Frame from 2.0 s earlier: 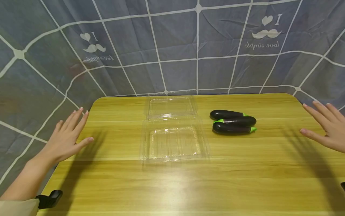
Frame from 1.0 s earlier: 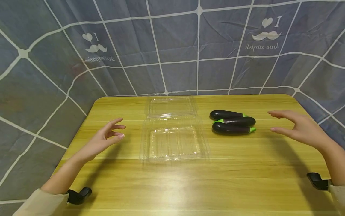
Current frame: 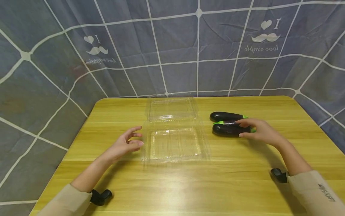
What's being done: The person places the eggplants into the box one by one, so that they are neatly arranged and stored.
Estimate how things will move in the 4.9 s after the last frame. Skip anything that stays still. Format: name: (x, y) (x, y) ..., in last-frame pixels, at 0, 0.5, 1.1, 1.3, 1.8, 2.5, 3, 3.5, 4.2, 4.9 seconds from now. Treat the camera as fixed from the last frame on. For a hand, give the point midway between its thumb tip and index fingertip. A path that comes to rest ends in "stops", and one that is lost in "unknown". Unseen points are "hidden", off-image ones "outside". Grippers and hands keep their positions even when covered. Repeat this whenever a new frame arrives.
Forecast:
dark purple eggplant: (231, 131) (231, 131) (231, 130) (230, 130) (229, 131) (229, 130) (227, 126) (225, 123) (215, 121) (195, 123)
right hand: (236, 129) (234, 130) (234, 131) (233, 132) (232, 133) (232, 131) (231, 129) (229, 125) (220, 122) (199, 123)

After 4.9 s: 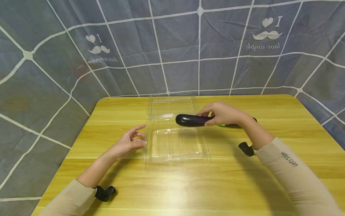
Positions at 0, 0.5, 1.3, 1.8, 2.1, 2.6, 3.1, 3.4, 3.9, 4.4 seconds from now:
dark purple eggplant: (196, 121) (183, 125) (172, 130) stops
right hand: (199, 122) (187, 125) (175, 129) (173, 132) stops

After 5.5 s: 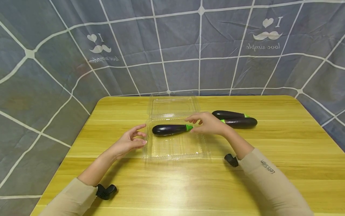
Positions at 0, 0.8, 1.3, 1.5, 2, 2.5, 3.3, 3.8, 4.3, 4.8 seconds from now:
dark purple eggplant: (238, 123) (238, 123) (238, 123) (238, 123) (238, 123) (238, 123) (238, 123) (238, 123) (237, 116) (237, 118)
right hand: (186, 126) (203, 122) (217, 122) (224, 120) (236, 119) (245, 117) (249, 118) (247, 118) (246, 119) (246, 121)

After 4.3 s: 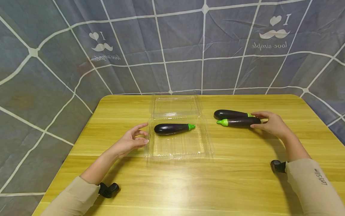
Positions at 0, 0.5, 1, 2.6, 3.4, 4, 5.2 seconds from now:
dark purple eggplant: (241, 122) (241, 124) (242, 126) (239, 124) (238, 118) (227, 118) (207, 127)
right hand: (250, 120) (250, 122) (249, 123) (247, 122) (243, 119) (233, 120) (215, 127)

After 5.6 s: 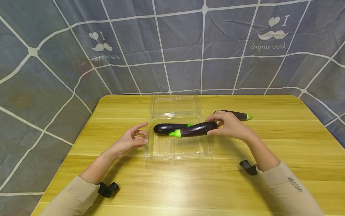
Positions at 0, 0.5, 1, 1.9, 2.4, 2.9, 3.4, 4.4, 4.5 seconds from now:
dark purple eggplant: (196, 130) (188, 132) (181, 133) (177, 134) stops
right hand: (205, 129) (197, 130) (189, 132) (183, 133) (184, 134) (184, 135) (183, 134) (194, 123) (197, 122)

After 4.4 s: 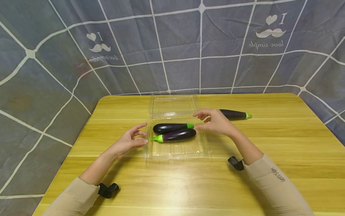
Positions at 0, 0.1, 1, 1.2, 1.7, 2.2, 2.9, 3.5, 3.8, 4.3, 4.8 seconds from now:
right hand: (193, 123) (195, 122) (217, 118) (221, 118) (230, 117) (236, 115) (239, 115) (239, 113) (237, 113) (237, 114) (236, 116)

